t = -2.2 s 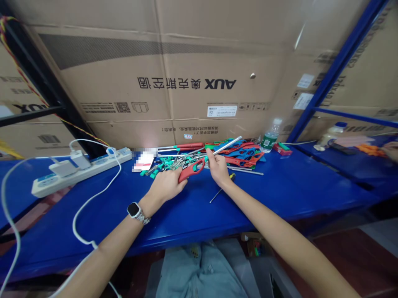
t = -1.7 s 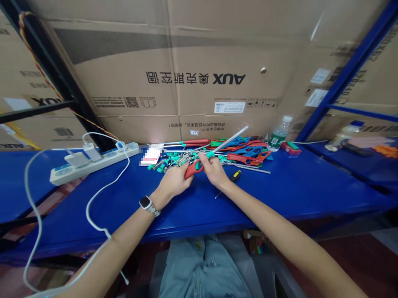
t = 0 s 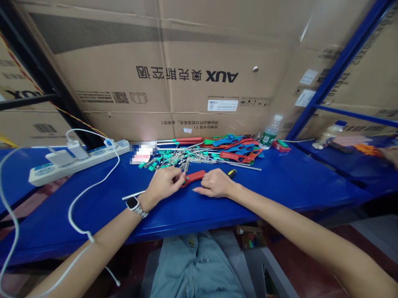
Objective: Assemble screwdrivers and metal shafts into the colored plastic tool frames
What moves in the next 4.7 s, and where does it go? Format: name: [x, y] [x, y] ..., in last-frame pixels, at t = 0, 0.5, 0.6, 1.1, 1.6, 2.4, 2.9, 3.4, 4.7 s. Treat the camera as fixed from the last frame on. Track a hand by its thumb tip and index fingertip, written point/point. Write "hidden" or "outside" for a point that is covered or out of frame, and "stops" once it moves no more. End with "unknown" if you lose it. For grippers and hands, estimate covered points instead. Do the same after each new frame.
red tool frame with metal shaft: [190, 178] [186, 180] [186, 180] [186, 180] [186, 180] [183, 176] stops
black and yellow screwdriver: [230, 175] [230, 175] [230, 175] [194, 154] [206, 144] [210, 143] [208, 144] [206, 145] [198, 149]
left hand: [185, 173]/[177, 184] [200, 159]/[202, 159] [201, 156]/[203, 157] [187, 142]/[189, 149] [179, 148]/[180, 160] [184, 177]/[186, 176] [190, 181]/[185, 175] [187, 171]/[186, 171] [186, 170]/[185, 174]
right hand: [191, 189]/[210, 191] [201, 120]/[198, 143] [204, 118]/[198, 140] [185, 161]/[185, 146] [198, 142]/[203, 151] [203, 138]/[204, 148] [203, 137]/[204, 148] [200, 139]/[201, 149] [187, 148]/[191, 155]

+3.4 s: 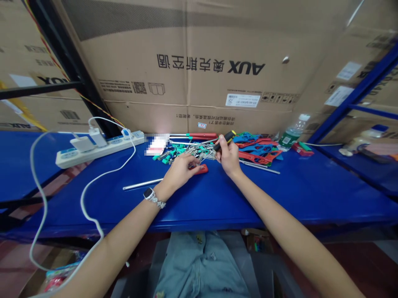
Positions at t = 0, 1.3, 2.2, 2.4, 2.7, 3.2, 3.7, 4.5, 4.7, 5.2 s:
black and yellow screwdriver: [223, 141] [215, 145] [218, 143] [218, 143] [217, 144] [214, 142] [207, 141] stops
left hand: [201, 166]/[200, 166] [199, 165]/[199, 169] [203, 171]/[200, 168] [203, 171]/[200, 168] [203, 171]/[199, 168] [202, 172]/[199, 169] [202, 142]/[199, 139] [217, 142]/[216, 140] [217, 141]/[216, 133] [215, 133]/[218, 134]
right hand: [220, 134]/[218, 145] [206, 143]/[208, 150] [210, 141]/[213, 146] [210, 141]/[213, 146] [209, 142]/[211, 146] [205, 140]/[207, 148] [198, 141]/[201, 147] [201, 152]/[205, 154] [202, 151]/[208, 155] [202, 151]/[203, 152]

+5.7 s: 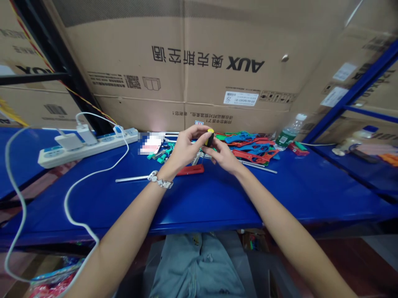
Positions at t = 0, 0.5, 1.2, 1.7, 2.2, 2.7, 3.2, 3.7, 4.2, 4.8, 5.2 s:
left hand: [214, 134]/[212, 132] [216, 132]/[215, 131] [216, 132]/[218, 130] [196, 168]/[195, 164] [195, 171]/[195, 169] [194, 171]/[195, 169] [195, 172]/[195, 168] [196, 172]/[196, 169] [196, 172]/[195, 169] [196, 172]/[196, 168] [195, 175]/[192, 168]
right hand: [199, 149]/[202, 147] [195, 149]/[202, 149] [198, 150]/[203, 148] [194, 149]/[205, 147] [196, 151]/[201, 149] [198, 146]/[200, 148] [196, 146]/[199, 145] [196, 150]/[199, 151] [195, 150]/[208, 153] [196, 147]/[210, 152] [204, 142]/[211, 145]

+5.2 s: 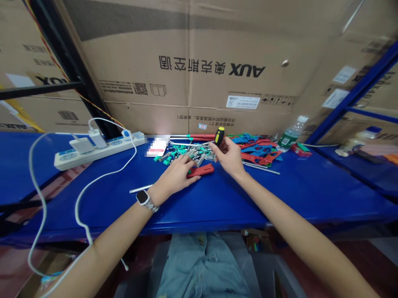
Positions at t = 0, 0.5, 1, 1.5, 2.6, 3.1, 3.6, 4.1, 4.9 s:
red tool frame with metal shaft: [195, 172] [189, 163] [205, 146] [205, 129] [204, 133] stops
black and yellow screwdriver: [218, 141] [214, 171] [219, 172] stops
blue plastic tool frame: hidden hidden hidden hidden [250, 137] [248, 136] [244, 135] [232, 141] [201, 153]
left hand: [199, 176]/[196, 169] [190, 167]/[191, 161] [205, 149]/[208, 141] [188, 129]/[190, 130] [245, 154]/[244, 151] [240, 142]/[238, 136] [234, 136]/[235, 136] [229, 146]/[229, 144] [197, 155]/[197, 159]
right hand: [208, 144]/[215, 147] [210, 176]/[217, 174] [213, 151]/[210, 143] [220, 131]/[214, 130] [262, 152]/[255, 148] [257, 147]/[255, 147] [254, 142]/[251, 144] [237, 131]/[234, 144] [219, 141]/[221, 141]

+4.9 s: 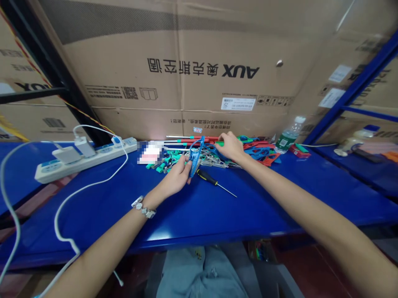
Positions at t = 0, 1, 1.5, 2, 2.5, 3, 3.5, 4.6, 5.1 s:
blue plastic tool frame: [196, 160] [194, 181] [189, 183] stops
silver metal shaft: hidden hidden [161, 144] [153, 144] [146, 133] [142, 110] [153, 137] [164, 162] [166, 164]
left hand: [192, 162]/[192, 165] [188, 187]/[188, 188] [163, 161]/[162, 168] [159, 158]/[158, 166] [154, 136]/[157, 144] [160, 131]/[162, 132] [154, 133]/[166, 141] [168, 151]/[171, 162] [177, 152]/[180, 167]
right hand: [215, 145]/[218, 145] [196, 170]/[198, 170] [172, 148]/[172, 149] [161, 149]/[164, 146] [163, 142]/[166, 145] [154, 126]/[162, 127] [164, 132]/[176, 140] [189, 173]/[192, 180] [187, 176]/[189, 181]

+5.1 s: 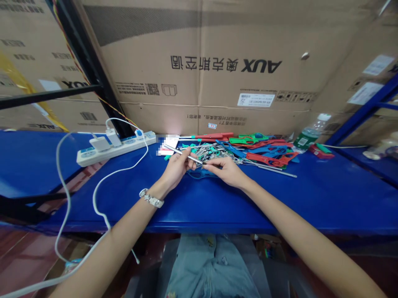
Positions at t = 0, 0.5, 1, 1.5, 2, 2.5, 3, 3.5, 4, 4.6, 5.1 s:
silver metal shaft: [184, 155] [185, 156] [187, 168] [188, 166] [190, 163] [190, 164] [194, 164] [194, 164] [194, 163] [194, 164] [196, 167]
left hand: [195, 144]/[197, 158] [176, 136]/[176, 152] [204, 159]/[193, 174] [205, 157]/[202, 167] [203, 161]/[210, 154] [204, 163]/[209, 160] [205, 165]/[211, 159] [205, 164]/[211, 159] [202, 162]/[206, 161] [204, 164]/[207, 163] [204, 169]/[207, 167]
right hand: [203, 167]/[204, 172] [206, 168]/[206, 172] [207, 169]/[213, 176] [212, 166]/[210, 165] [215, 159]/[214, 161] [212, 167]/[211, 160] [212, 164]/[211, 163] [213, 162]/[214, 166] [215, 159]/[212, 163] [214, 158]/[211, 153] [211, 166]/[207, 168]

